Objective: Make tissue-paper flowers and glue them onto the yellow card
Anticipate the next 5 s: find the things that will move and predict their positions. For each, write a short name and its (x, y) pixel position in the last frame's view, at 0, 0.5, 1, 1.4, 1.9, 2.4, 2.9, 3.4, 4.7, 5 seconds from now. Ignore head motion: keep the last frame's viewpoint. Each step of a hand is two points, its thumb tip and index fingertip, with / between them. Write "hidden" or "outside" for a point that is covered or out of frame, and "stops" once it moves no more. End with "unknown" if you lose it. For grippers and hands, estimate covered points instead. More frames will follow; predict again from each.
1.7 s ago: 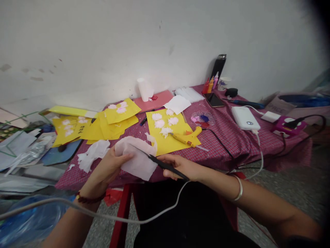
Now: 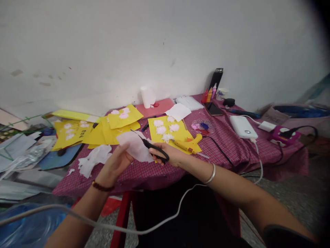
black-handled scissors: (150, 145) (151, 150) (153, 160) (153, 160) (154, 162) (158, 165) (162, 167) (159, 165) (158, 161) (158, 162)
pale pink tissue sheet: (134, 145) (128, 145) (122, 144) (125, 144) (123, 144) (128, 148) (137, 153) (136, 154) (145, 156) (143, 154)
right hand: (147, 150)/(151, 153) (156, 156)/(153, 158) (159, 172)/(152, 165) (155, 172)/(151, 163) (158, 177)/(153, 166) (166, 179)/(157, 169) (163, 180)/(157, 169) (161, 178)/(158, 169) (161, 171)/(157, 166) (162, 174)/(159, 170)

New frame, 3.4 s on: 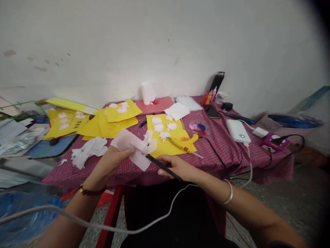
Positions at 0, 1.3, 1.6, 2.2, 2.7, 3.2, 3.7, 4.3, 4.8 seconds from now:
black-handled scissors: (155, 161) (154, 157) (154, 158) (154, 157) (156, 151) (146, 158) (137, 152) (130, 151) (131, 143)
pale pink tissue sheet: (132, 148) (141, 151) (139, 149) (141, 152) (127, 150) (125, 155) (111, 158) (109, 152) (107, 144)
left hand: (138, 149)/(134, 141) (144, 147)/(142, 142) (138, 140)/(139, 143) (141, 141)/(140, 140) (130, 150)/(131, 142) (124, 159)/(130, 146) (117, 153)/(118, 151) (116, 149)/(116, 148) (113, 142)/(111, 142)
right hand: (155, 173)/(153, 165) (156, 167)/(152, 162) (157, 169)/(154, 166) (155, 166)/(154, 165) (164, 154)/(155, 162) (151, 165)/(150, 167) (139, 155)/(143, 160) (129, 156)/(134, 160) (134, 143)/(136, 155)

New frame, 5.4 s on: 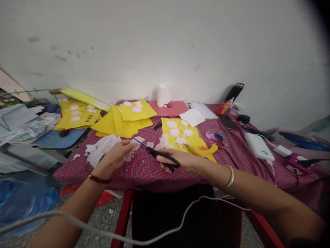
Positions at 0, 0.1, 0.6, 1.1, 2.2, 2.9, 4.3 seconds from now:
black-handled scissors: (154, 152) (154, 152) (154, 150) (153, 155) (158, 150) (152, 149) (207, 152)
pale pink tissue sheet: (131, 148) (132, 147) (124, 152) (128, 149) (135, 145) (132, 142) hidden
left hand: (140, 145)/(136, 147) (141, 144)/(138, 145) (131, 148)/(128, 148) (132, 142)/(132, 144) (135, 148)/(134, 150) (135, 144)/(133, 145) (157, 143)/(156, 140)
right hand: (154, 158)/(156, 162) (155, 158)/(156, 161) (156, 154)/(157, 158) (155, 165)/(156, 164) (157, 156)/(161, 159) (152, 157)/(155, 158) (221, 159)/(200, 161)

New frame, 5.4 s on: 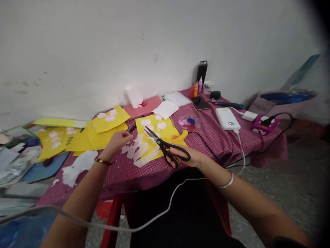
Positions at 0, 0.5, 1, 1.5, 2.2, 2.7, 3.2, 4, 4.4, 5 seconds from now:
black-handled scissors: (163, 145) (160, 146) (132, 150) (117, 156) (116, 156) (119, 153) (116, 158) (118, 154) (115, 156) (119, 153)
pale pink tissue strip: (136, 143) (123, 141) (107, 139) (97, 156) (102, 157) (96, 157) (100, 159) (98, 154) (103, 155) (99, 153)
left hand: (133, 137)/(129, 140) (135, 140)/(133, 142) (109, 139)/(107, 138) (101, 149)/(100, 149) (108, 151)/(106, 148) (101, 155)/(100, 152) (106, 153)/(105, 153) (101, 155)/(99, 154) (107, 153)/(104, 152) (102, 154)/(99, 154)
right hand: (170, 149)/(163, 152) (167, 151)/(160, 152) (136, 155)/(134, 154) (119, 160)/(122, 160) (114, 160)/(118, 160) (118, 156)/(124, 160) (114, 161)/(120, 162) (117, 155)/(124, 162) (113, 159)/(123, 162) (116, 156)/(125, 160)

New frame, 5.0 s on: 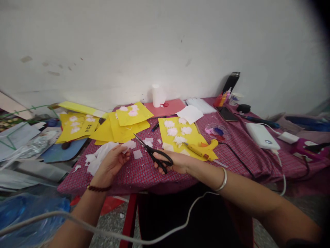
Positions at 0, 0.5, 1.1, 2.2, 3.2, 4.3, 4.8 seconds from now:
black-handled scissors: (151, 152) (149, 155) (151, 150) (160, 153) (209, 148) (163, 168) (155, 165)
pale pink tissue strip: (125, 147) (132, 147) (133, 143) (140, 143) hidden hidden hidden
pale pink tissue strip: hidden hidden hidden hidden (176, 154) (139, 157) (136, 158)
left hand: (128, 148)/(126, 148) (136, 146)/(132, 147) (138, 148)/(136, 143) (143, 143)/(138, 143) (168, 147)/(164, 149) (134, 155)/(126, 158) (135, 157)/(126, 160)
right hand: (151, 154)/(154, 159) (149, 159)/(153, 162) (156, 147)/(153, 160) (160, 152)/(161, 161) (226, 153)/(203, 156) (172, 174)/(161, 177) (159, 170)/(156, 172)

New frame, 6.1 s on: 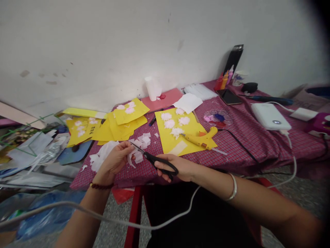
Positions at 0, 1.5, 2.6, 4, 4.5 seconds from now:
black-handled scissors: (152, 158) (154, 156) (156, 157) (155, 155) (166, 147)
pale pink tissue strip: (132, 153) (134, 147) (136, 149) (137, 148) hidden
left hand: (137, 148)/(131, 150) (139, 148)/(137, 148) (143, 149)/(140, 149) (140, 147)/(136, 150) (142, 145)/(141, 140)
right hand: (152, 164)/(156, 167) (156, 160)/(157, 164) (157, 160)/(159, 165) (156, 156)/(159, 163) (176, 147)/(169, 157)

